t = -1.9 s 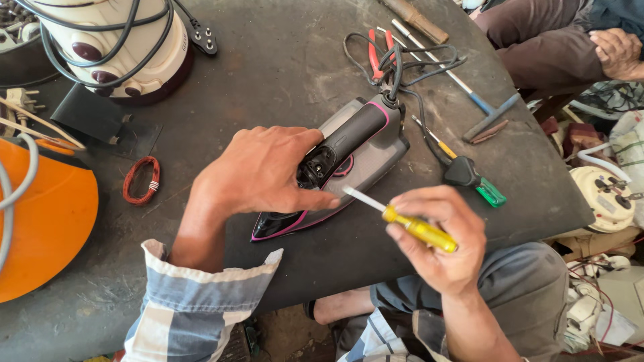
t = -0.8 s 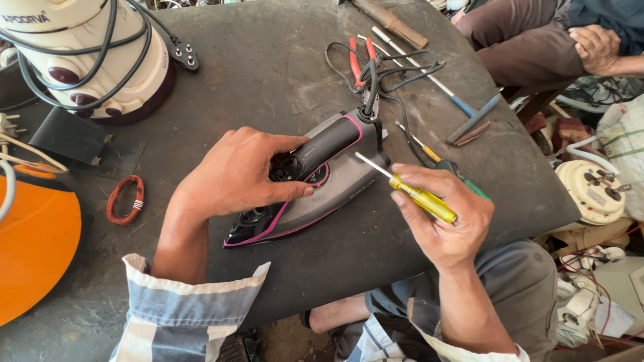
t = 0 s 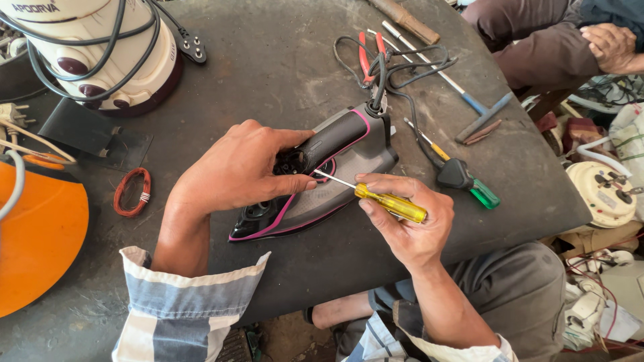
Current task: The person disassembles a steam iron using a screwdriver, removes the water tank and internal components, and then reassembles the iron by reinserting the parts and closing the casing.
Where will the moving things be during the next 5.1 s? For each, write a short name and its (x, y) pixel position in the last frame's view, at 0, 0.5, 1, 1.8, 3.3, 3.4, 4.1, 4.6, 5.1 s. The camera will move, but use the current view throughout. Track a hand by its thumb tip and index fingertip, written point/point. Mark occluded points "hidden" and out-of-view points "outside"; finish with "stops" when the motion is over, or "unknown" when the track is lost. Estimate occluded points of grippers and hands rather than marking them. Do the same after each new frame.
yellow-handled screwdriver: (374, 198) (368, 203) (368, 191) (350, 173) (380, 138) (388, 147) (329, 193) (292, 196) (352, 207)
grey and pink steam iron body: (322, 178) (330, 170) (327, 169) (317, 154) (329, 155) (328, 154) (322, 146) (318, 142) (309, 138)
black iron handle cover with clear flap: (305, 158) (314, 150) (315, 150) (308, 135) (318, 133) (319, 133) (317, 126) (315, 122) (307, 118)
left hand: (315, 188)/(313, 134) (322, 179)/(321, 130) (322, 175)/(319, 131) (310, 155)/(305, 124) (317, 152)/(315, 121) (319, 154)/(317, 119) (315, 147)/(313, 113) (316, 143)/(313, 109) (311, 140)/(306, 107)
right hand: (362, 197)/(372, 185) (353, 201)/(357, 187) (353, 188)/(353, 174) (333, 169)/(327, 154) (364, 136)/(359, 121) (371, 140)/(369, 128) (320, 199)/(312, 183) (285, 203)/(283, 185) (341, 213)/(340, 196)

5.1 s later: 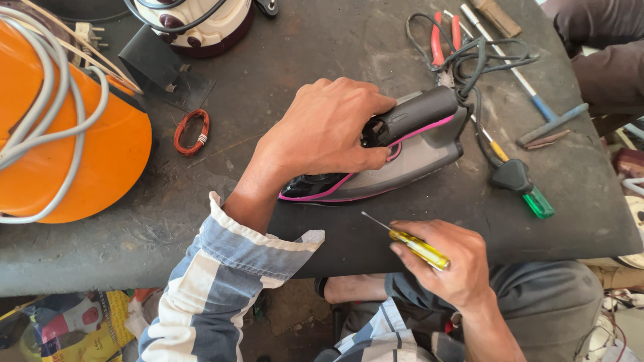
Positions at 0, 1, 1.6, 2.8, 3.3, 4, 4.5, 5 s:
yellow-handled screwdriver: (410, 242) (404, 237) (400, 228) (401, 226) (423, 224) (427, 189) stops
grey and pink steam iron body: (380, 153) (389, 157) (381, 128) (396, 118) (391, 109) (339, 89) (323, 110) (316, 113)
black iron handle cover with clear flap: (384, 128) (380, 135) (373, 111) (380, 99) (374, 94) (335, 79) (316, 93) (303, 80)
left hand: (384, 155)/(384, 114) (346, 182)/(392, 89) (351, 157)/(393, 53) (335, 163)/(384, 37) (324, 140)/(378, 30) (293, 104)/(330, 21) (274, 111)/(314, 23) (258, 111)/(296, 14)
right hand: (393, 245)/(397, 225) (396, 243)/(400, 223) (391, 225)/(395, 207) (396, 223)/(400, 204) (414, 225)/(411, 209) (429, 146)/(428, 120) (351, 107)/(321, 55) (330, 97)/(301, 42)

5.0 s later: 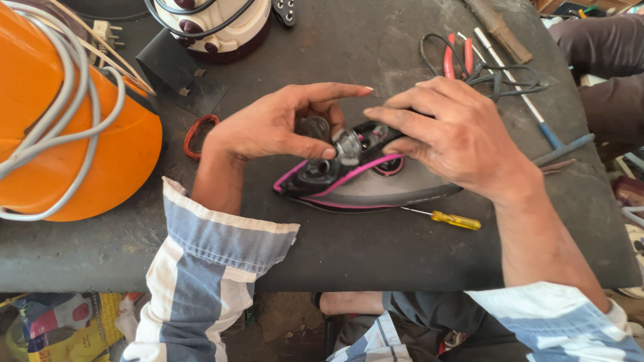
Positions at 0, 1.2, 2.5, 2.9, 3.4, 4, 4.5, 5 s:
grey and pink steam iron body: (386, 173) (373, 179) (362, 179) (363, 179) (359, 166) stops
black iron handle cover with clear flap: (370, 141) (359, 146) (339, 145) (344, 149) (342, 107) (440, 42) (431, 78) (431, 80)
left hand: (332, 163)/(370, 90) (322, 175)/(356, 73) (288, 172)/(313, 83) (291, 166)/(317, 90) (284, 119)/(301, 56) (272, 77)/(264, 41) (280, 94)/(282, 59) (287, 89)/(289, 56)
right hand: (390, 154)/(374, 113) (372, 161)/(384, 118) (348, 163)/(356, 123) (356, 166)/(364, 123) (363, 120)/(379, 73) (468, 74)/(483, 41) (479, 95)/(468, 70) (377, 167)/(369, 112)

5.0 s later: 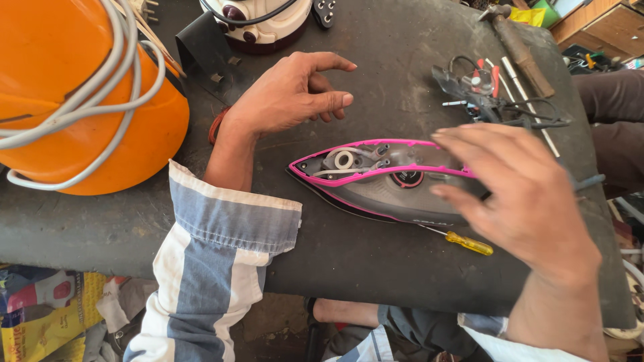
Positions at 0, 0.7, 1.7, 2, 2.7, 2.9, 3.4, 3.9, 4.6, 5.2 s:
grey and pink steam iron body: (394, 181) (414, 180) (428, 188) stops
left hand: (351, 101)/(352, 66) (347, 101)/(351, 68) (390, 167)/(415, 124) (409, 176)/(437, 131) (414, 184)/(438, 138) (415, 185)/(440, 140) (414, 187)/(438, 144) (411, 186)/(434, 146) (401, 164)/(413, 132) (398, 145)/(405, 118)
right hand: (438, 196)/(445, 139) (462, 184)/(443, 148) (398, 252)/(398, 243) (400, 244)/(400, 236) (420, 213)/(432, 190) (428, 211)/(434, 193) (404, 228)/(399, 219) (387, 227)/(385, 224) (384, 218)/(374, 206) (380, 212)/(366, 201)

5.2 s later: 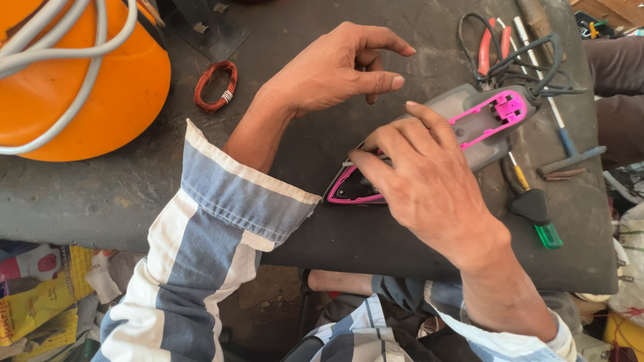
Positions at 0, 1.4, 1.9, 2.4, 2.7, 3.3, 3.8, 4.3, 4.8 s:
left hand: (400, 86)/(410, 54) (375, 156)/(377, 144) (363, 161)/(367, 150) (376, 55)/(389, 41) (371, 32)/(373, 27) (380, 39)/(372, 32) (378, 51)/(371, 47) (382, 54)/(378, 55) (403, 65)/(398, 64)
right hand: (374, 168)/(357, 156) (381, 176)/(402, 184) (378, 186)/(393, 189) (580, 220)/(592, 211) outside outside outside outside outside/(642, 318)

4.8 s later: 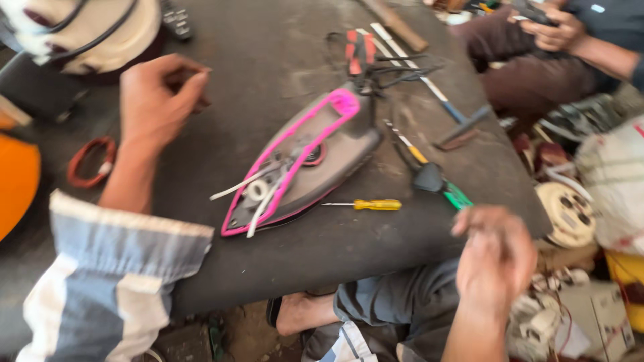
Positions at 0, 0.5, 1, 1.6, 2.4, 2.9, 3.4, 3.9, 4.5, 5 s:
black iron handle cover with clear flap: (533, 14) (533, 14) (533, 14) (533, 14) (533, 14) (533, 14) (533, 14) (533, 14) (533, 14) (578, 117)
left hand: (203, 74)/(204, 75) (196, 72)/(199, 75) (192, 70)/(195, 72) (190, 69)/(192, 73) (191, 72)/(193, 74) (195, 71)/(197, 74) (192, 71)/(194, 74) (193, 73)/(196, 72) (190, 74)/(192, 71) (185, 76)/(187, 76)
right hand: (485, 234)/(476, 230) (253, 231)/(231, 217) (284, 194)/(277, 177) (272, 194)/(268, 178) (249, 243)/(246, 228) (325, 322)/(345, 321) (321, 327)/(341, 325) (465, 240)/(499, 230) (592, 166)/(642, 151) (629, 128)/outside

